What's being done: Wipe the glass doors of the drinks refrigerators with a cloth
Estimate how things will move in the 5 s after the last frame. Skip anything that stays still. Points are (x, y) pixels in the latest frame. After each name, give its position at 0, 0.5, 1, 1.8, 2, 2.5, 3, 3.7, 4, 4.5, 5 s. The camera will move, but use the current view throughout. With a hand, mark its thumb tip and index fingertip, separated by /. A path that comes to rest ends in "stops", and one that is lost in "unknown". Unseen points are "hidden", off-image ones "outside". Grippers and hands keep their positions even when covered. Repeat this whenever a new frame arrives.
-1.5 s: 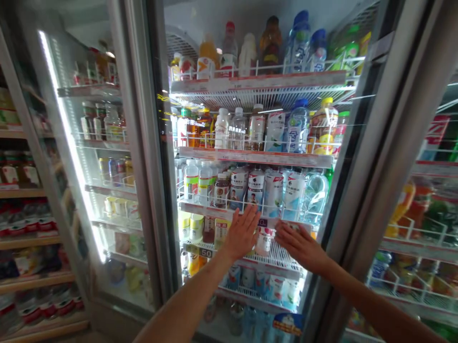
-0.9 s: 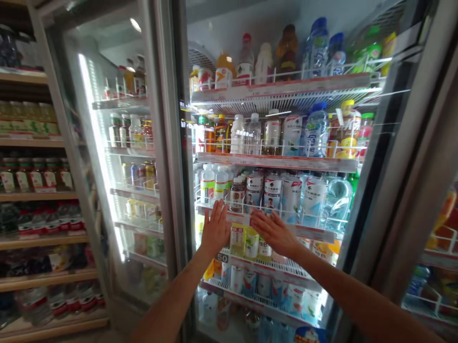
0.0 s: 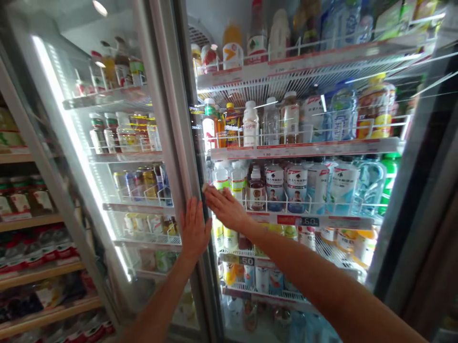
small beige cleaning cloth: (209, 191) (252, 196) (343, 201) (313, 198) (399, 208) (344, 191) (299, 193) (357, 187) (337, 183) (354, 182) (290, 189)
left hand: (209, 219)/(200, 202) (228, 213)/(221, 197) (268, 217)/(269, 200) (259, 219)/(255, 203) (259, 219)/(254, 203) (248, 218)/(240, 201) stops
right hand: (216, 213)/(207, 205) (257, 211)/(247, 203) (332, 218)/(331, 204) (314, 213)/(314, 199) (363, 212)/(376, 197) (321, 204)/(330, 189) (299, 207)/(298, 192) (322, 199)/(331, 184) (313, 201)/(316, 186) (323, 196)/(330, 181) (300, 201)/(300, 185)

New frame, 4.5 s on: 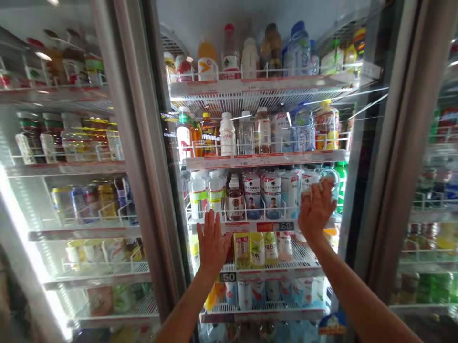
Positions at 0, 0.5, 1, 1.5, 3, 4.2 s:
small beige cleaning cloth: (318, 188) (267, 197) (302, 184) (315, 175) (200, 144) (328, 115)
right hand: (294, 202)/(299, 187) (276, 208)/(275, 194) (297, 201)/(297, 186) (298, 192)/(301, 175) (202, 173)/(191, 162) (303, 136)/(311, 114)

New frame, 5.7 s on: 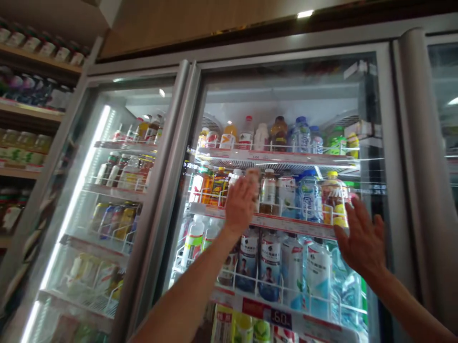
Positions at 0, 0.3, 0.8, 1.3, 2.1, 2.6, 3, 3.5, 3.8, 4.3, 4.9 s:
small beige cleaning cloth: (250, 179) (295, 186) (255, 184) (203, 163) (339, 177) (329, 169) (284, 171) (208, 175) (215, 180) (181, 188) (270, 236)
left hand: (253, 198)/(259, 181) (287, 203)/(289, 191) (249, 201)/(253, 188) (225, 176)/(224, 166) (327, 186)/(333, 178) (333, 186)/(342, 175) (288, 191)/(295, 180) (232, 191)/(235, 177) (223, 200)/(227, 187) (205, 205)/(204, 190) (251, 240)/(261, 230)
right hand: (335, 225)/(349, 203) (336, 226)/(344, 203) (345, 225)/(351, 201) (354, 210)/(360, 187) (383, 201)/(390, 178) (396, 202)/(400, 177) (344, 202)/(347, 182) (321, 207)/(325, 187) (311, 209)/(315, 189) (308, 218)/(311, 198) (314, 224)/(317, 201)

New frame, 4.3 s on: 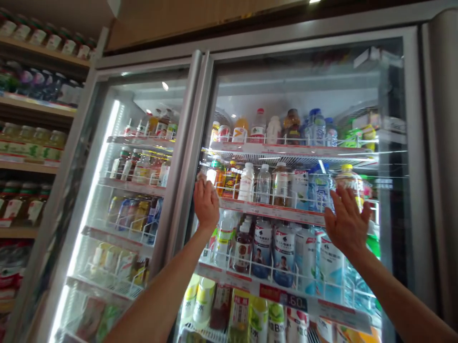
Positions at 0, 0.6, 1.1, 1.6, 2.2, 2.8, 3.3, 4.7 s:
small beige cleaning cloth: (202, 181) (290, 226) (314, 209) (342, 230) (297, 241) (261, 255) (223, 232) outside
left hand: (224, 197)/(224, 182) (270, 230)/(280, 220) (316, 237)/(326, 226) (334, 262)/(346, 251) (289, 266)/(300, 259) (244, 258)/(255, 253) (220, 258)/(229, 248) outside/(384, 337)
right hand: (327, 209)/(330, 190) (335, 214)/(338, 192) (374, 232)/(374, 209) (389, 248)/(389, 224) (340, 249)/(334, 226) (298, 251)/(287, 232) (281, 251)/(273, 230) (420, 314)/(407, 283)

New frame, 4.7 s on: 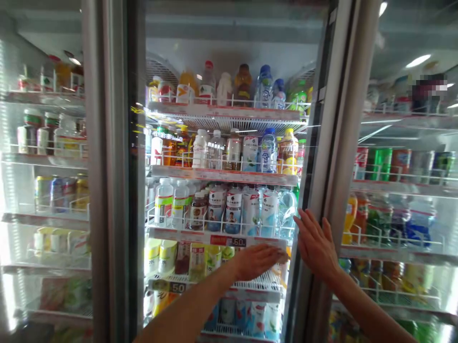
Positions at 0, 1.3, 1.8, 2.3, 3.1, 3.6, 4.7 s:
small beige cleaning cloth: (280, 255) (195, 192) (150, 198) (169, 223) (170, 207) (163, 191) (211, 198)
left hand: (270, 257)/(283, 251) (189, 215)/(199, 204) (160, 223)/(158, 208) (164, 234)/(168, 222) (164, 219)/(165, 206) (173, 212)/(173, 199) (206, 226)/(197, 204)

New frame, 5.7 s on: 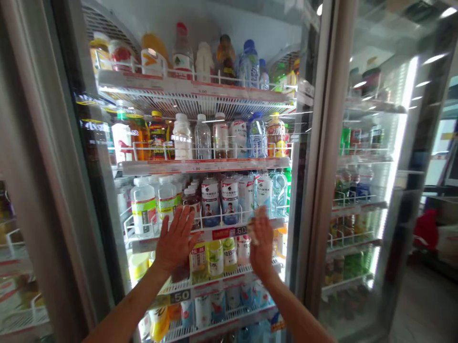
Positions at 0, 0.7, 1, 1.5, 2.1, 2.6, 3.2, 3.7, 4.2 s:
small beige cleaning cloth: (255, 226) (229, 241) (269, 229) (251, 239) (225, 241) (225, 246) (233, 243) (239, 223) (241, 208)
left hand: (199, 231)/(194, 214) (180, 254)/(180, 236) (159, 279)/(157, 257) (144, 288)/(145, 266) (130, 288)/(127, 268) (135, 286)/(131, 265) (186, 270)/(179, 250) (181, 260)/(176, 238) (180, 256)/(176, 235)
right hand: (256, 237)/(257, 222) (242, 244)/(238, 230) (265, 235)/(272, 219) (244, 242)/(252, 228) (213, 252)/(215, 236) (225, 256)/(219, 243) (244, 252)/(235, 240) (243, 234)/(243, 218) (245, 219)/(244, 203)

